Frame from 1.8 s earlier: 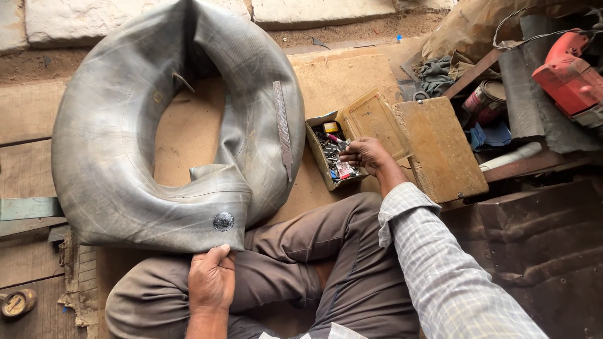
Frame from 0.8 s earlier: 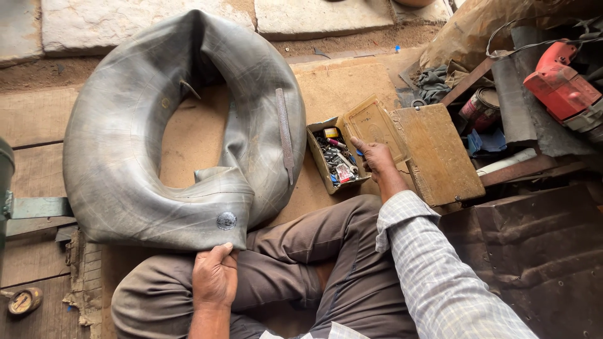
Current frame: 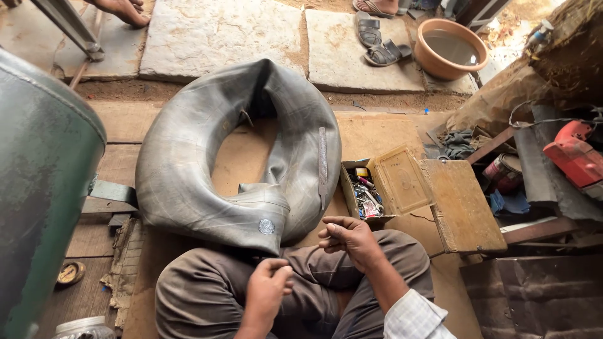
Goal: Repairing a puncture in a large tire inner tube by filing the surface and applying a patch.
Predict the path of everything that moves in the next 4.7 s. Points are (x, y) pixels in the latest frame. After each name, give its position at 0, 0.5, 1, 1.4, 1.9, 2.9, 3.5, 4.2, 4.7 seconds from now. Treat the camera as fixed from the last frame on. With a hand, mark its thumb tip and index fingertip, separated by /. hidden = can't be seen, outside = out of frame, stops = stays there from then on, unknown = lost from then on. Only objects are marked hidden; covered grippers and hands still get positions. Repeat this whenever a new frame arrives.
small round rubber patch: (327, 236) (316, 251) (310, 254) (321, 248) (315, 253) stops
left hand: (286, 267)/(286, 264) (320, 253)/(322, 259) (307, 256)/(315, 257) (303, 253)/(307, 261) (308, 258)/(312, 258) (310, 259)/(313, 259) (304, 254)/(307, 256) (309, 256)/(306, 257) (312, 255)/(308, 255)
right hand: (331, 226)/(324, 221) (321, 240)/(311, 228) (324, 249)/(319, 245) (329, 244)/(325, 245) (322, 253)/(317, 244) (321, 253)/(314, 247) (321, 256)/(316, 243) (318, 257)/(317, 241) (322, 256)/(325, 239)

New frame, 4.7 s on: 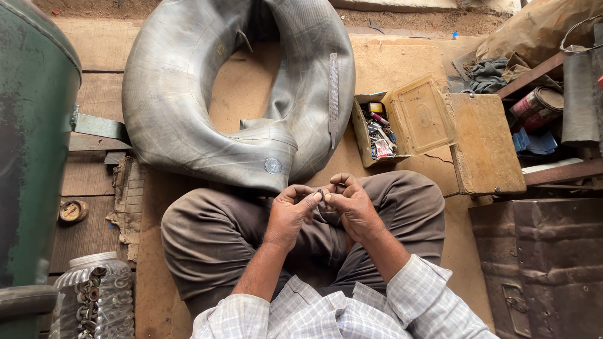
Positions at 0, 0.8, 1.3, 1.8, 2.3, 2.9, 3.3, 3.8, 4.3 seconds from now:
small round rubber patch: (320, 195) (321, 195) (323, 197) (320, 199) (352, 179) (333, 189) (337, 186) (345, 181) (329, 194)
left hand: (319, 195)/(315, 195) (318, 196)/(319, 189) (321, 199)/(322, 197) (317, 199)/(319, 199) (319, 201)/(318, 206) (323, 197)/(325, 183) (319, 199)/(321, 197) (319, 202)/(309, 176) (322, 197)/(325, 190)
right hand: (330, 197)/(333, 180) (327, 196)/(327, 183) (327, 197)/(333, 181) (322, 199)/(328, 183) (359, 181)/(363, 163) (344, 190)/(348, 172) (345, 190)/(349, 171) (355, 184)/(360, 167) (336, 197)/(337, 179)

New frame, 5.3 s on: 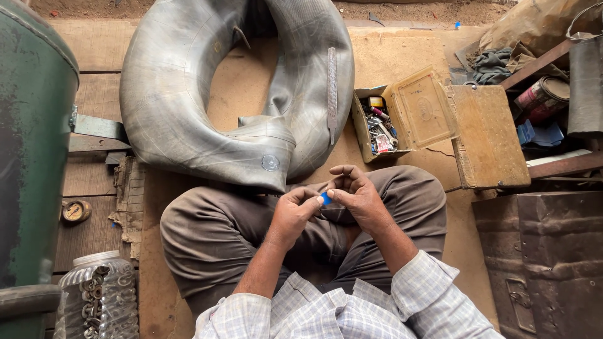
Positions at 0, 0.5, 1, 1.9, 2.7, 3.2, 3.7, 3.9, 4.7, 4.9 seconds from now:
small round rubber patch: (324, 199) (321, 192) (320, 190) (326, 192) (324, 192) (321, 195) (319, 192) (318, 194) (315, 194) (313, 193)
left hand: (322, 200)/(323, 202) (316, 192)/(319, 192) (317, 191)/(318, 191) (322, 197)/(324, 197) (320, 198)/(322, 199) (317, 200)/(320, 200) (317, 196)/(319, 195) (315, 196)/(318, 197) (312, 194)/(314, 196) (312, 193)/(314, 195)
right hand: (330, 191)/(331, 172) (329, 188)/(324, 187) (328, 191)/(323, 186) (331, 189)/(328, 179) (326, 193)/(327, 176) (328, 192)/(329, 180) (327, 186)/(326, 178) (326, 189)/(323, 187) (323, 197)/(316, 192) (321, 198)/(315, 192)

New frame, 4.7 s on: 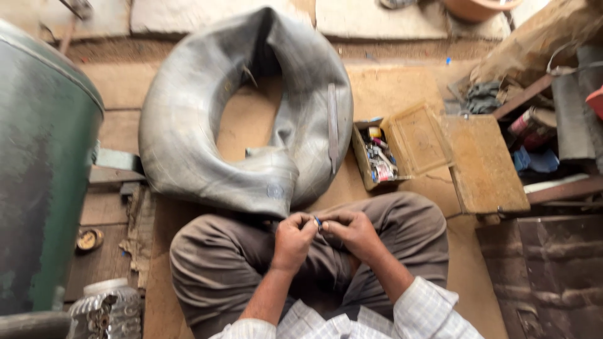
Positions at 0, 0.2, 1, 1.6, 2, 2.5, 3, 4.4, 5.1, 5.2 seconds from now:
large grey inner tube: (245, 117) (245, 117) (245, 117) (245, 117) (245, 117) (245, 117) (245, 117) (258, 96) stops
small round rubber patch: (318, 222) (315, 221) (321, 218) (320, 214) (318, 216) (317, 218) (323, 219) (320, 187) stops
left hand: (315, 221)/(316, 223) (314, 221)/(316, 223) (319, 219)/(321, 219) (321, 220)/(322, 221) (318, 222)/(319, 222) (320, 219)/(318, 220) (318, 222)/(318, 224) (272, 183)/(272, 179) (261, 183)/(273, 178) (262, 183)/(273, 178)
right hand: (325, 225)/(319, 219) (323, 225)/(318, 219) (331, 216)/(324, 214) (328, 219)/(323, 215) (325, 223)/(320, 218) (324, 219)/(320, 217) (327, 217)/(329, 216) (326, 188)/(322, 187) stops

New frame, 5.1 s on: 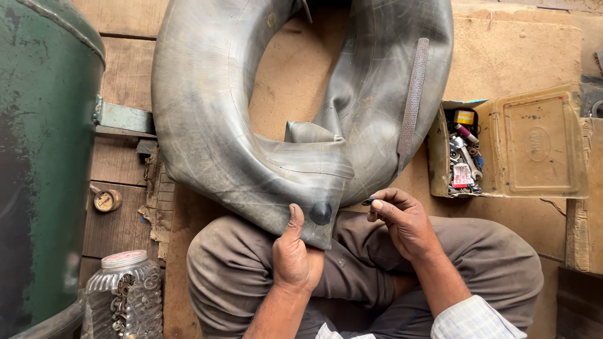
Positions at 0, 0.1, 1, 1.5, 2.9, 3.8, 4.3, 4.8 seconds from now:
large grey inner tube: (298, 99) (298, 99) (294, 110) (293, 112) stops
small round rubber patch: (368, 201) (369, 201) (326, 213) (324, 214) (323, 215) (324, 210) stops
left hand: (291, 206)/(307, 191) (291, 207)/(307, 191) (290, 210)/(313, 201) (290, 211)/(314, 202) (292, 212)/(316, 201) (298, 209)/(325, 203) (309, 201)/(325, 203) (324, 209)/(325, 201)
right hand: (379, 204)/(374, 200) (378, 203)/(374, 200) (338, 214)/(336, 208) (334, 215)/(333, 209) (331, 218)/(333, 213) (323, 214)/(335, 212) (327, 205)/(333, 204) (345, 194)/(344, 195)

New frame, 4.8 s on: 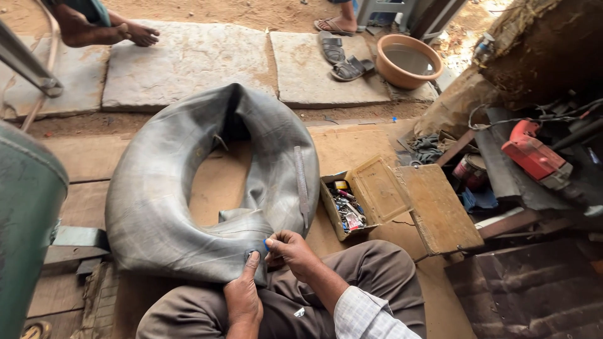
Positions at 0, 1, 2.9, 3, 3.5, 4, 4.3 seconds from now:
large grey inner tube: (213, 186) (213, 181) (201, 191) (195, 190) (201, 197) (244, 182) (231, 154)
small round rubber patch: (253, 254) (249, 257) (252, 270) (246, 264) hidden hidden hidden
small lidded plastic toolbox: (353, 202) (352, 199) (368, 196) (357, 201) stops
blue plastic patch film: (267, 245) (335, 121) stops
left hand: (253, 255)/(255, 252) (253, 252)/(247, 252) (254, 271)/(250, 273) (250, 263)/(242, 265) (234, 242)/(216, 249) (200, 181)/(194, 181) (181, 177)/(177, 175)
right hand: (268, 242)/(269, 245) (376, 194)/(388, 186) (350, 203)/(352, 179) (334, 221)/(335, 212) (268, 290)/(280, 279) (315, 245)/(327, 257) (329, 178)/(354, 180)

